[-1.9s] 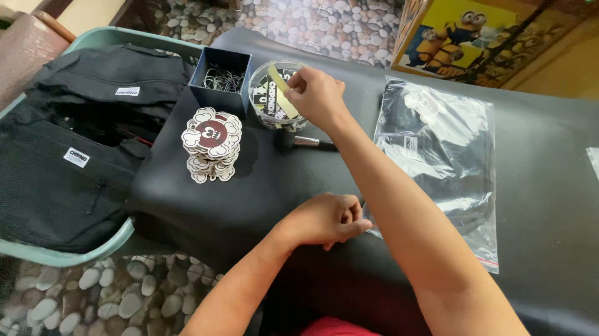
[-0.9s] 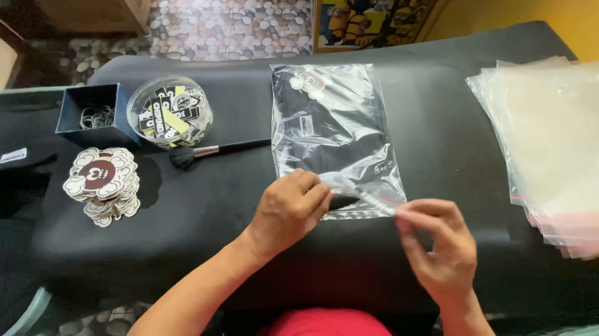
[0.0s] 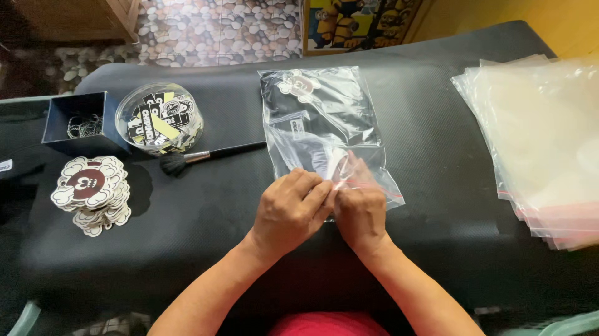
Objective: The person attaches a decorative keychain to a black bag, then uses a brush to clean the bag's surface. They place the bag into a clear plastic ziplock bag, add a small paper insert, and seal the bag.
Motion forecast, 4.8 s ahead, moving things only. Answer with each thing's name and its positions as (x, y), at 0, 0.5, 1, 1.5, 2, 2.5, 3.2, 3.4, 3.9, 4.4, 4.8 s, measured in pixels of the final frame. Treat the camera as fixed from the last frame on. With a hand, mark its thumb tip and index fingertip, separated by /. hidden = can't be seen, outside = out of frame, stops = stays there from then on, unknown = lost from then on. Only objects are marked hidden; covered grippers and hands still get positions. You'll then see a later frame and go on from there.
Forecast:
left hand: (336, 187)/(330, 187) (315, 215)/(319, 200) (291, 220)/(285, 216) (276, 216)/(270, 231) (271, 215)/(269, 228) (270, 215)/(267, 227) (270, 217)/(267, 228) (271, 217)/(265, 229) (276, 216)/(271, 229) (278, 217)/(273, 232) (272, 218)/(275, 224)
right hand: (343, 173)/(342, 182) (327, 233)/(331, 204) (412, 200)/(416, 189) (399, 201)/(401, 190) (398, 205)/(397, 189) (400, 205)/(403, 190) (401, 206)/(413, 193) (402, 205)/(409, 195) (402, 203)/(398, 195) (392, 203)/(401, 220) (395, 205)/(398, 215)

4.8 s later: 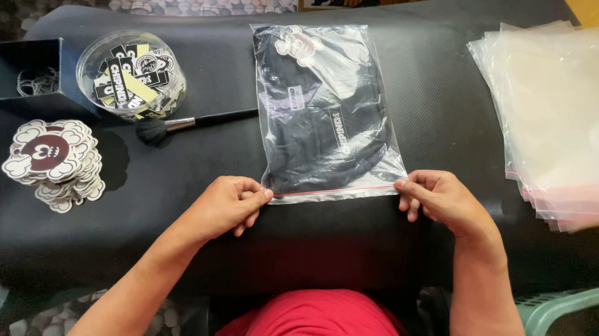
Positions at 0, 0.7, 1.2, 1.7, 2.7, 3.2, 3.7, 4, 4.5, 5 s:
left hand: (266, 195)/(269, 201) (271, 191)/(263, 206) (275, 193)/(270, 206) (278, 194)/(272, 203) (273, 192)/(268, 209) (273, 195)/(270, 204) (276, 195)/(269, 204) (276, 194)/(268, 204) (272, 198)/(272, 208) (270, 196)/(267, 211)

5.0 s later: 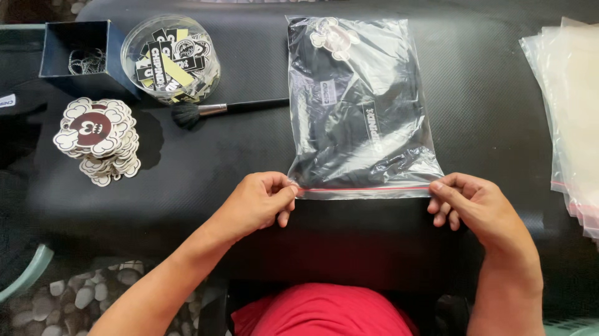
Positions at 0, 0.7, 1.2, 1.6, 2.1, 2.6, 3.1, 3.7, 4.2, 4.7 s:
left hand: (297, 187)/(293, 201) (304, 193)/(310, 194) (308, 194)/(310, 199) (307, 194)/(313, 195) (313, 191)/(314, 193) (316, 192)/(318, 195) (311, 191)/(313, 193) (311, 191)/(317, 190) (318, 190)/(322, 190) (315, 191)/(318, 196)

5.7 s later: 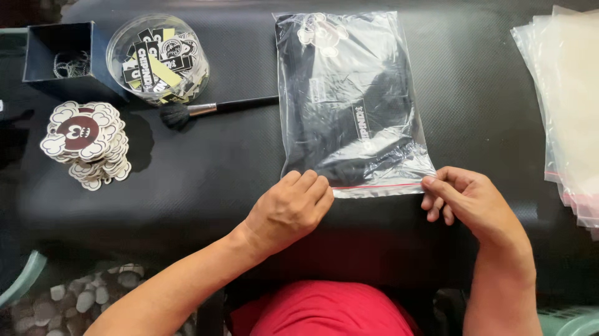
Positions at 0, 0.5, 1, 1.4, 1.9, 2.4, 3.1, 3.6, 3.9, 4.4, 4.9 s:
left hand: (318, 184)/(316, 202) (319, 189)/(320, 194) (317, 189)/(319, 190) (317, 190)/(320, 192) (317, 186)/(319, 193) (321, 186)/(328, 185) (333, 186)/(334, 187) (335, 188)/(332, 192) (333, 184)/(330, 196) (397, 198)/(396, 193) (417, 186)/(411, 191)

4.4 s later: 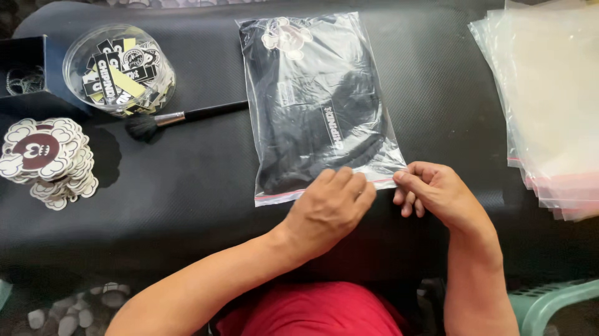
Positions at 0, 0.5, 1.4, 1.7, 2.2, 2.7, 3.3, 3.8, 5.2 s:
clear ziplock bag containing a black pouch: (316, 108) (318, 108) (317, 108) (317, 108) (317, 108) (317, 108) (316, 109) (316, 109) (319, 92)
left hand: (367, 194)/(366, 189) (385, 181)/(381, 186) (378, 179)/(377, 185) (379, 180)/(377, 187) (383, 181)/(381, 186) (376, 181)/(373, 190) (365, 182)/(359, 192) (326, 187)/(320, 196) (277, 183)/(257, 164)
right hand: (395, 176)/(395, 187) (395, 175)/(395, 186) (395, 175)/(394, 186) (397, 168)/(392, 187) (388, 176)/(390, 189) (387, 177)/(389, 187) (385, 179)/(387, 188) (384, 180)/(387, 192) (337, 176)/(336, 175)

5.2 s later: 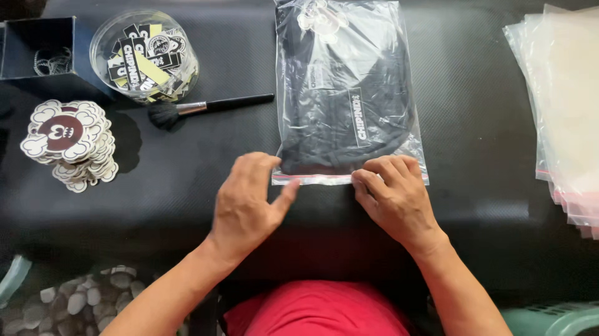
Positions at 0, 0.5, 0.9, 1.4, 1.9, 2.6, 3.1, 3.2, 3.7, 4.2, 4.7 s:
left hand: (298, 180)/(278, 160) (281, 174)/(280, 184) (278, 175)/(279, 184) (302, 178)/(303, 173) (307, 172)/(307, 175) (315, 174)/(310, 177) (314, 174)/(311, 178) (312, 174)/(312, 177) stops
right hand: (357, 177)/(356, 176) (343, 175)/(344, 181) (338, 176)/(335, 174) (334, 176)/(339, 176) (340, 175)/(344, 175) (339, 174)/(341, 175) (337, 174)/(338, 175) (336, 175)/(338, 175) (329, 174)/(329, 174) stops

